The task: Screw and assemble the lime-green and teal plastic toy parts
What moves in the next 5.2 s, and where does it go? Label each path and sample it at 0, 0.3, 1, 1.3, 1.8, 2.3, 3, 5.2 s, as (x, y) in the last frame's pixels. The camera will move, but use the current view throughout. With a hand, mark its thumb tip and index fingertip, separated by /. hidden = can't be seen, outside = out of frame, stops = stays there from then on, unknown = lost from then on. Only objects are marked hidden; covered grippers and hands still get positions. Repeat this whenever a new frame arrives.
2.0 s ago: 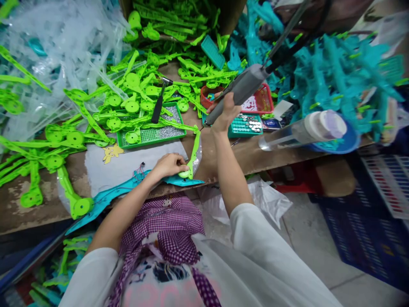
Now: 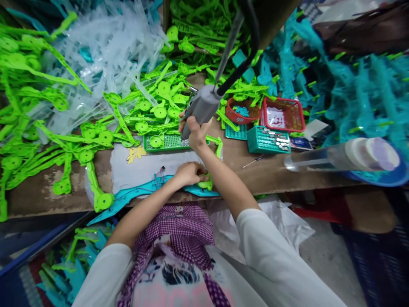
gray electric screwdriver: (200, 109) (198, 113) (270, 118) (289, 155) (280, 154) (266, 154) (204, 106) (253, 123)
right hand: (187, 116)/(180, 123) (185, 121)/(177, 125) (253, 133)/(219, 124) (282, 163)/(254, 149) (280, 162)/(242, 149) (261, 162)/(240, 154) (188, 112)/(181, 117) (225, 150)/(224, 144)

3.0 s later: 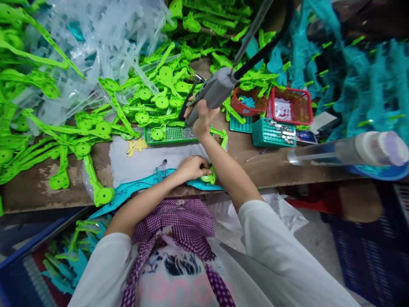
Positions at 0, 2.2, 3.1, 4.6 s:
gray electric screwdriver: (211, 94) (268, 112) (157, 69) (157, 69)
left hand: (210, 172)/(207, 171) (213, 168)/(211, 165) (165, 164)/(161, 148) (165, 157)/(161, 155)
right hand: (194, 99)/(185, 105) (239, 143)/(235, 136) (180, 181)/(175, 170) (161, 187)/(156, 178)

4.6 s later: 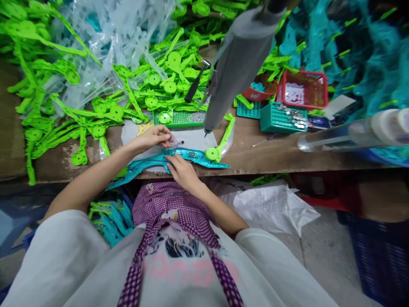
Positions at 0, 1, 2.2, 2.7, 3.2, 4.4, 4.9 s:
left hand: (173, 137)/(169, 137) (176, 153)/(169, 151) (176, 164)/(184, 162) (176, 167)/(182, 165) (177, 166)/(179, 168) (173, 167)/(174, 163) (177, 168)/(179, 165)
right hand: (169, 166)/(164, 159) (173, 145)/(171, 144) (179, 153)/(173, 151) (164, 156)/(157, 159) (166, 151)/(162, 156) (177, 152)/(175, 152) (174, 151)/(174, 151)

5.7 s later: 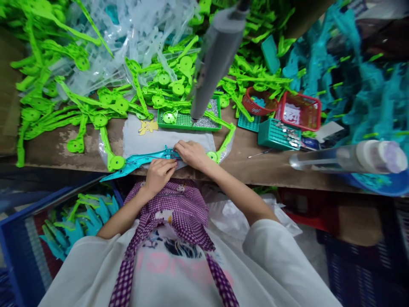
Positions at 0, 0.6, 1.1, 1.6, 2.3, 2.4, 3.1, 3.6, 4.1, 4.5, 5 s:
left hand: (176, 166)/(178, 165) (176, 166)/(178, 164) (177, 152)/(175, 150) (175, 164)/(179, 157) (169, 156)/(170, 153) (170, 156)/(171, 154) (175, 156)/(176, 156) (174, 156)/(178, 154) stops
right hand: (177, 150)/(176, 150) (173, 151)/(176, 153) (178, 155)/(175, 152) (179, 154)/(176, 151) (179, 161)/(174, 155) (179, 160)/(174, 155) (180, 160)/(174, 155) (237, 128)/(225, 118) (193, 167)/(189, 159) stops

